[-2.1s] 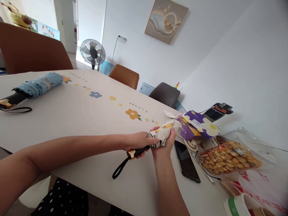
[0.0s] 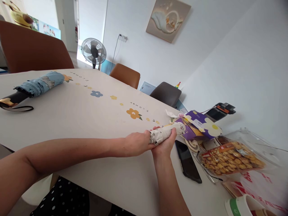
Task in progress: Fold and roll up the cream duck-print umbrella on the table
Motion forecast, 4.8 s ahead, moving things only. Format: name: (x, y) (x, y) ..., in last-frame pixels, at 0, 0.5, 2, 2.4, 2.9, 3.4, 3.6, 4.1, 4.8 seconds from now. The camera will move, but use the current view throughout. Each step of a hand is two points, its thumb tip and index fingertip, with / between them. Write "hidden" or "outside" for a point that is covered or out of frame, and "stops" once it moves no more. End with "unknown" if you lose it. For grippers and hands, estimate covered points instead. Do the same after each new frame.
left hand: (157, 146)/(147, 141) (157, 151)/(149, 142) (154, 149)/(148, 141) (162, 139)/(155, 147) (157, 145)/(149, 148) (156, 147)/(147, 139) (157, 148)/(149, 136) (153, 150)/(147, 140) (158, 144)/(151, 144)

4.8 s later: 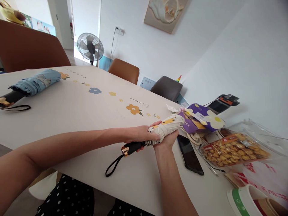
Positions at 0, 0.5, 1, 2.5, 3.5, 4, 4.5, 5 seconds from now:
cream duck-print umbrella: (158, 132) (160, 132) (160, 131) (159, 130) (160, 131) (160, 129) (155, 127) (157, 128)
left hand: (158, 139)/(152, 139) (156, 142)/(151, 132) (154, 143)/(150, 132) (155, 142)/(151, 129) (157, 144)/(150, 133) (155, 141)/(151, 137) (157, 133)/(151, 135) (155, 141)/(147, 134)
right hand: (173, 123)/(165, 122) (170, 123)/(162, 123) (167, 124)/(162, 124) (164, 125)/(162, 123) (168, 124)/(163, 124) (173, 123)/(164, 120) (172, 117)/(161, 115) (167, 119)/(162, 122)

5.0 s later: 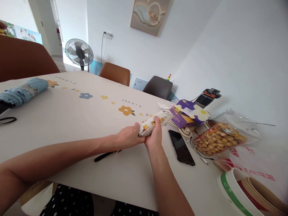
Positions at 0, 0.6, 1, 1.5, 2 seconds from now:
cream duck-print umbrella: (148, 126) (151, 125) (146, 118) (149, 124) (129, 119)
left hand: (146, 138)/(139, 133) (142, 137)/(142, 126) (141, 122)/(142, 127) (149, 125)/(144, 129) (126, 120)/(125, 128)
right hand: (156, 116)/(152, 120) (163, 115)/(157, 114) (163, 114)/(156, 114) (156, 114)/(152, 117) (140, 116)/(134, 115)

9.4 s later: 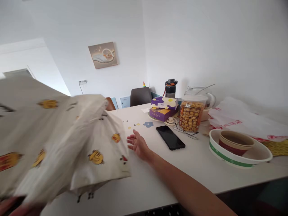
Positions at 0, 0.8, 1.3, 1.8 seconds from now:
right hand: (132, 131)/(130, 137) (126, 139)/(128, 133) (121, 137)/(114, 134) (117, 137)/(109, 134)

